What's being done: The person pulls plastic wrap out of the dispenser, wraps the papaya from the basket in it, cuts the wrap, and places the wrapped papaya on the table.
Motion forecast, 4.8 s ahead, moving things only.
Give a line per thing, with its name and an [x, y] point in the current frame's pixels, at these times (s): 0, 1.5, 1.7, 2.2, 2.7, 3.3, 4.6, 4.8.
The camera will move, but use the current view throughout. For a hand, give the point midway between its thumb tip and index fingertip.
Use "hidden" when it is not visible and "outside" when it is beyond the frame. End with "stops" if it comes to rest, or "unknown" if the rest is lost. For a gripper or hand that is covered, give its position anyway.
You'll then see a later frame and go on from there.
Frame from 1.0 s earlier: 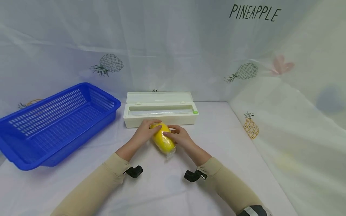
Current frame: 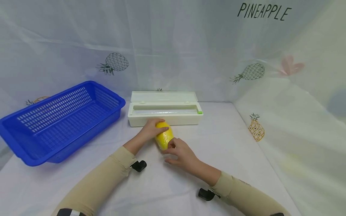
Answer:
right hand: [165, 160] [176, 160] [178, 160] [169, 154] [168, 155] [167, 157] [174, 151] [173, 152]

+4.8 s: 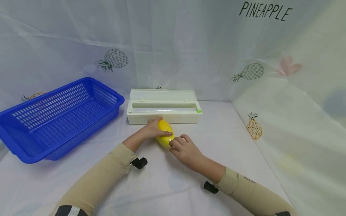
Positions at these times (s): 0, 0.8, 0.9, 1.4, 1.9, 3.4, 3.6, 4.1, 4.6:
left hand: [167, 126] [168, 126] [167, 126] [167, 127] [162, 143] [162, 150] [162, 150] [168, 149] [165, 141]
right hand: [173, 151] [172, 153] [174, 152] [176, 150] [173, 152] [174, 151] [172, 150] [171, 147] [171, 140]

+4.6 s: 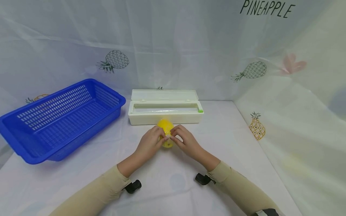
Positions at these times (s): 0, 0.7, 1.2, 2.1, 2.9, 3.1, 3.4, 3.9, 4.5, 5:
yellow papaya in plastic wrap: [166, 133] [166, 133] [164, 134] [164, 134] [161, 135] [160, 136] [159, 139] [158, 143] [164, 131] [164, 127]
left hand: [166, 142] [164, 135] [159, 130] [164, 130] [151, 125] [149, 128] [147, 136] [147, 145] [155, 130] [156, 126]
right hand: [172, 140] [169, 134] [167, 133] [169, 135] [171, 138] [171, 139] [170, 141] [169, 139] [173, 123] [173, 122]

